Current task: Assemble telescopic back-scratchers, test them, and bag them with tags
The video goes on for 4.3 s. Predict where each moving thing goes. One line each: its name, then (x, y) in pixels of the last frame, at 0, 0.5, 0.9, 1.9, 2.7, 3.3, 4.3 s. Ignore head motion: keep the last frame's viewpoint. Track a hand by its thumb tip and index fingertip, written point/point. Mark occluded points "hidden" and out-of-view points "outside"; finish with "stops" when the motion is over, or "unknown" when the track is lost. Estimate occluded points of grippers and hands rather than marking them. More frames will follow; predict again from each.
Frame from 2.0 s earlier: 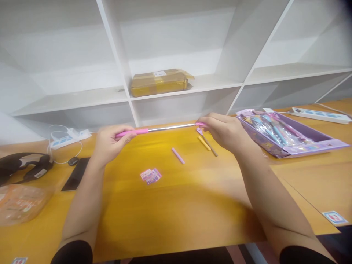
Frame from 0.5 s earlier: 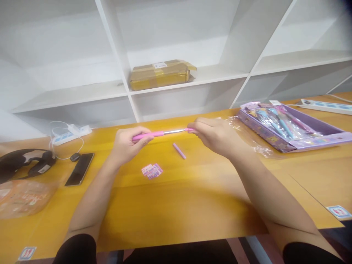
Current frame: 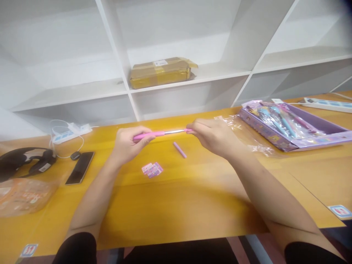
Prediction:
pink telescopic back-scratcher: (166, 133) (166, 134) (164, 132) (161, 138) (160, 106) (160, 106) (163, 104)
left hand: (154, 136)/(153, 138) (156, 136)/(155, 137) (153, 136)/(152, 135) (161, 140)/(156, 141) (93, 117)/(92, 118) (99, 116)/(97, 117) (100, 115)/(97, 117)
right hand: (191, 129)/(188, 132) (189, 131)/(187, 132) (183, 131)/(185, 132) (177, 137)/(177, 138) (261, 89)/(257, 95) (252, 93)/(247, 94) (255, 95)/(249, 95)

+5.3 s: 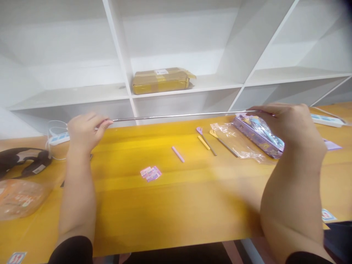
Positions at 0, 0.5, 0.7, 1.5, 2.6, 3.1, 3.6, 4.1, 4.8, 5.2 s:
pink telescopic back-scratcher: (169, 116) (172, 118) (170, 119) (165, 146) (163, 145) (163, 143) (159, 137) (165, 113) (154, 110) (157, 108)
left hand: (112, 120)/(108, 122) (119, 123)/(116, 126) (122, 124)/(120, 126) (167, 146)/(159, 148) (165, 145)/(158, 146) (163, 144)/(158, 145) (154, 139)/(152, 138) (111, 120)/(107, 121) (92, 114)/(89, 116) (82, 114)/(79, 114)
right hand: (254, 112)/(247, 113) (251, 110)/(243, 111) (241, 111)/(235, 112) (179, 145)/(179, 151) (173, 146)/(177, 148) (176, 142)/(176, 145) (184, 134)/(181, 136) (245, 102)/(241, 108) (247, 107)/(237, 107) (256, 101)/(252, 95)

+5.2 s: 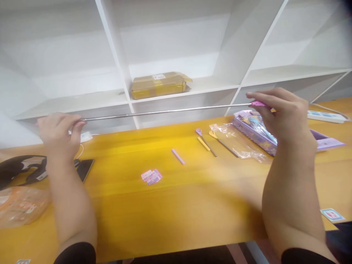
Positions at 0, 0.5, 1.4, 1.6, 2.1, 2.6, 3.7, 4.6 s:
pink telescopic back-scratcher: (154, 112) (160, 112) (169, 114) (167, 115) (167, 115) (164, 137) (165, 151) (159, 136)
left hand: (84, 121)/(81, 121) (88, 122)/(87, 122) (106, 126)/(105, 125) (104, 125)/(103, 126) (104, 126)/(103, 125) (144, 139)/(144, 138) (165, 154)/(165, 153) (151, 138)/(151, 139)
right hand: (250, 102)/(246, 97) (255, 103)/(251, 99) (262, 103)/(255, 106) (259, 104)/(251, 105) (258, 102)/(252, 105) (210, 125)/(200, 126) (173, 153)/(182, 157) (190, 132)/(186, 134)

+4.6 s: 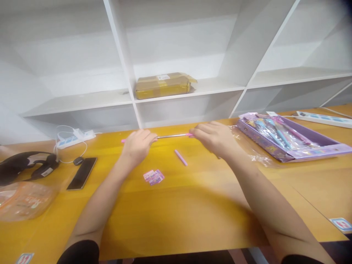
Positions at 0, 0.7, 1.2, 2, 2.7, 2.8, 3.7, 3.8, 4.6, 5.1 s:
pink telescopic back-scratcher: (163, 136) (173, 114) (168, 117) (168, 117) (168, 118) (168, 118) (164, 145) (166, 151) (167, 153) (168, 152)
left hand: (155, 137)/(154, 138) (108, 123)/(108, 124) (110, 125)/(112, 126) (110, 126)/(110, 125) (111, 125)/(110, 126) (111, 126)/(111, 126) (156, 145)/(157, 145) (165, 151)/(164, 152) (168, 154)/(164, 156) (168, 154)/(166, 155)
right hand: (195, 133)/(191, 135) (265, 103)/(258, 105) (254, 109)/(247, 111) (254, 111)/(247, 113) (255, 113)/(247, 114) (255, 112)/(248, 113) (196, 138)/(188, 140) (181, 148)/(175, 150) (176, 152)/(185, 158) (177, 151)/(189, 159)

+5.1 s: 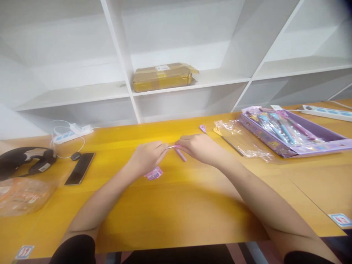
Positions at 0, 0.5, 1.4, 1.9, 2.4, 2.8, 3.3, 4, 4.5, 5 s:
pink telescopic back-scratcher: (166, 148) (163, 148) (164, 147) (166, 148) (159, 141) (168, 142) (176, 142) (182, 144) stops
clear plastic bag: (246, 142) (246, 142) (246, 142) (242, 140) (248, 123) hidden (162, 129) (113, 126) (122, 124) (121, 124)
left hand: (166, 150)/(165, 151) (163, 149)/(163, 151) (161, 150)/(160, 152) (162, 151)/(161, 153) (155, 149)/(164, 148) (171, 149)/(175, 154) (179, 152)/(180, 156) (153, 131)/(152, 129) (150, 127)/(151, 128) (157, 132)/(157, 133)
right hand: (175, 147)/(188, 154) (178, 144)/(186, 150) (212, 127)/(216, 128) (244, 133)/(249, 139) (266, 113)/(264, 114) (202, 120)/(205, 121) (176, 138)/(181, 148) (178, 139)/(176, 149) (177, 140)/(180, 154) (178, 142)/(182, 153)

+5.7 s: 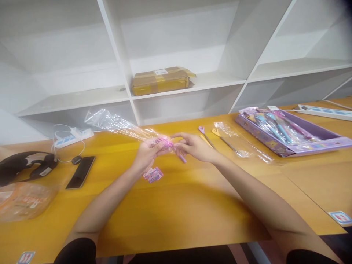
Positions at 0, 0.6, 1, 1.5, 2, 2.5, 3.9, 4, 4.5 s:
pink telescopic back-scratcher: (178, 147) (169, 136) (168, 138) (170, 133) (168, 135) (157, 135) (152, 135) (153, 135) (156, 136)
clear plastic bag: (130, 130) (120, 126) (120, 128) (128, 127) (136, 130) (139, 132) (152, 136) (152, 135) (153, 133)
left hand: (166, 141)/(167, 142) (150, 129)/(152, 131) (156, 132)/(158, 132) (146, 127)/(149, 127) (153, 132)/(153, 133) (152, 131)/(153, 133) (163, 140)/(161, 136) (163, 141)/(163, 137) (168, 144)/(168, 140)
right hand: (173, 144)/(170, 141) (179, 137)/(184, 145) (176, 140)/(181, 150) (180, 136)/(179, 141) (178, 137)/(177, 144) (177, 140)/(177, 136) (176, 156)/(174, 156) (174, 160)/(174, 160) (170, 153)/(172, 155)

